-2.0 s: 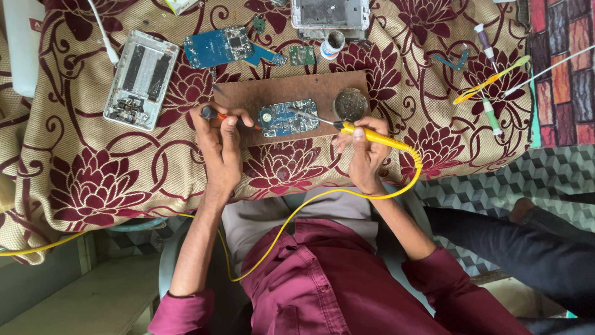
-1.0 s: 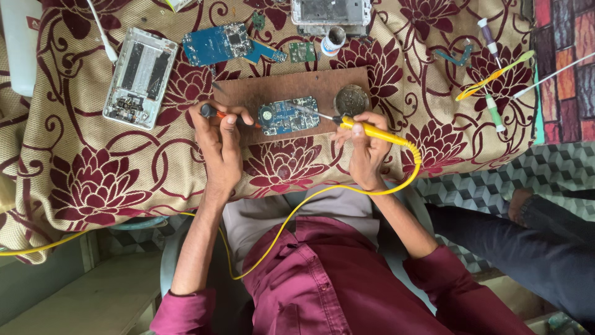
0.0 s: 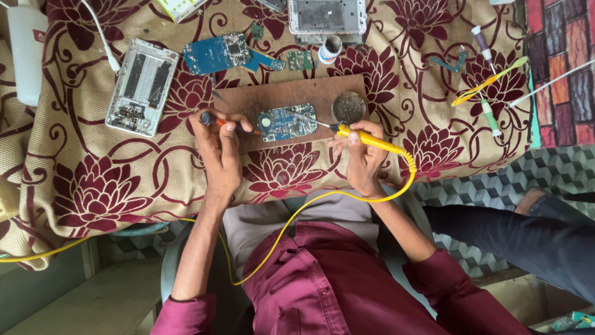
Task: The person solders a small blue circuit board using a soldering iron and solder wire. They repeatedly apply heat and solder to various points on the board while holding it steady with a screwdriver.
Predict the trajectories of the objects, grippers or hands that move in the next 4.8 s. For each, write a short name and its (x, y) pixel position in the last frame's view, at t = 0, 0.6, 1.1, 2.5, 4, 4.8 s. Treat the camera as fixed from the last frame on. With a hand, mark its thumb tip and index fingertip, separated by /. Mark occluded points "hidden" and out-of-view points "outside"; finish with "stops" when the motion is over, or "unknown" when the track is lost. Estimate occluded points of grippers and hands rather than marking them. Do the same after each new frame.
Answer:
yellow soldering iron: (359, 136) (362, 136) (358, 137) (363, 140) (380, 143) (389, 139)
right hand: (353, 134)/(355, 127) (356, 132)/(357, 125) (351, 136)/(353, 127) (358, 136)/(359, 130) (379, 137)/(375, 136) (389, 128)/(387, 133)

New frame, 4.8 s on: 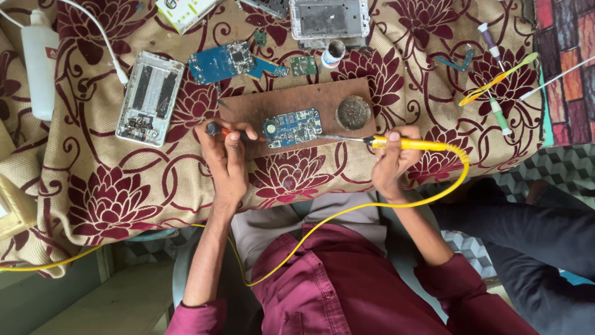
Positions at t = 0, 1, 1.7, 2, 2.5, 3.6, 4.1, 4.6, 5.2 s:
yellow soldering iron: (394, 143) (386, 127) (391, 130) (391, 131) (389, 135) (388, 138) (385, 136) (393, 135) (385, 142)
right hand: (393, 133)/(391, 137) (382, 115)/(381, 127) (387, 118)/(384, 129) (386, 121)/(382, 128) (386, 121)/(382, 139) (383, 125)/(382, 142) (380, 124)/(378, 134) (393, 124)/(388, 131) (382, 132)/(380, 138)

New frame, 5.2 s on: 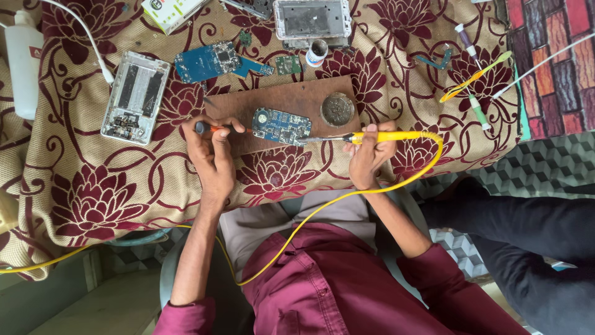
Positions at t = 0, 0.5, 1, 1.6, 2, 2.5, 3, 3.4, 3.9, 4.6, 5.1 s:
yellow soldering iron: (374, 137) (371, 132) (373, 137) (396, 133) (392, 132) (391, 133) (375, 139) (371, 140) stops
black and orange screwdriver: (221, 129) (223, 130) (255, 156) (272, 137) (280, 135) (261, 143) (223, 138) stops
left hand: (221, 127)/(214, 124) (223, 127)/(217, 126) (252, 153)/(252, 150) (270, 135)/(268, 135) (277, 129)/(275, 130) (259, 139)/(255, 138) (221, 135)/(218, 132) (224, 136)/(215, 134) stops
right hand: (370, 126)/(369, 133) (366, 123)/(367, 132) (373, 130)/(368, 131) (401, 129)/(392, 128) (398, 125)/(389, 124) (395, 126)/(388, 126) (375, 132)/(371, 134) (369, 133)/(367, 135) stops

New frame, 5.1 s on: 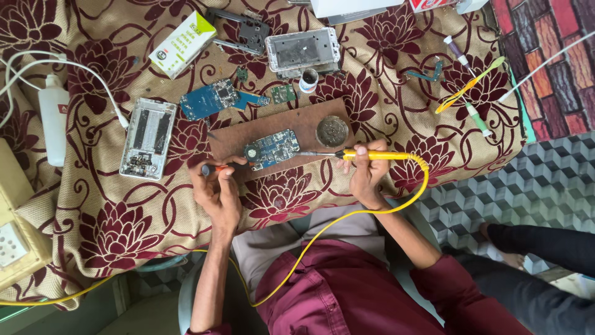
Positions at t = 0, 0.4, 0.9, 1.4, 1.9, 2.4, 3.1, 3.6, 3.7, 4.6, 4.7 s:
yellow soldering iron: (364, 154) (363, 159) (355, 164) (347, 175) (361, 143) (361, 140) (363, 157) (360, 163) (362, 164) (334, 148) (337, 150)
right hand: (361, 149)/(362, 152) (357, 151)/(360, 156) (345, 153)/(356, 163) (341, 157)/(354, 179) (353, 136)/(373, 133) (347, 129)/(362, 145) (352, 145)/(363, 159) (354, 151)/(360, 165) (355, 152)/(361, 166) (330, 149)/(326, 137) (332, 151)/(330, 138)

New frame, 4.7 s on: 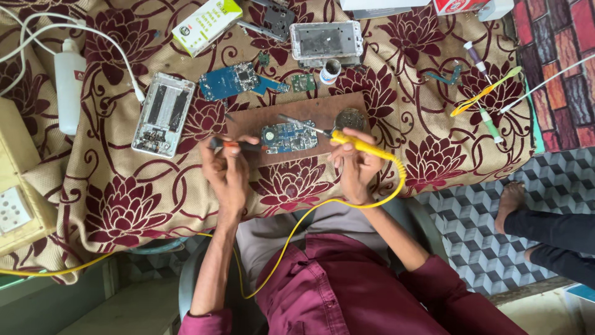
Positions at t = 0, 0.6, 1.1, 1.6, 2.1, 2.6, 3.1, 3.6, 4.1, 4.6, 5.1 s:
right hand: (348, 143)/(346, 131) (347, 144)/(346, 134) (356, 142)/(354, 135) stops

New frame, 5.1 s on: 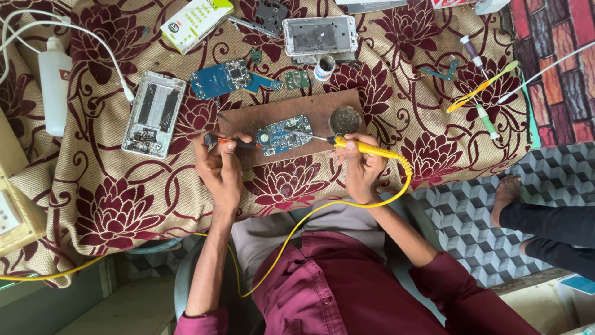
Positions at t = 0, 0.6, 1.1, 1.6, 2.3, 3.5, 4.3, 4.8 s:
yellow soldering iron: (355, 146) (355, 133) (361, 148) (385, 142) (397, 130) (399, 126) (395, 129) (399, 131)
right hand: (349, 144)/(347, 137) (351, 126)/(350, 127) (361, 144)/(363, 137) (386, 141)/(385, 130) (395, 121)/(392, 125) stops

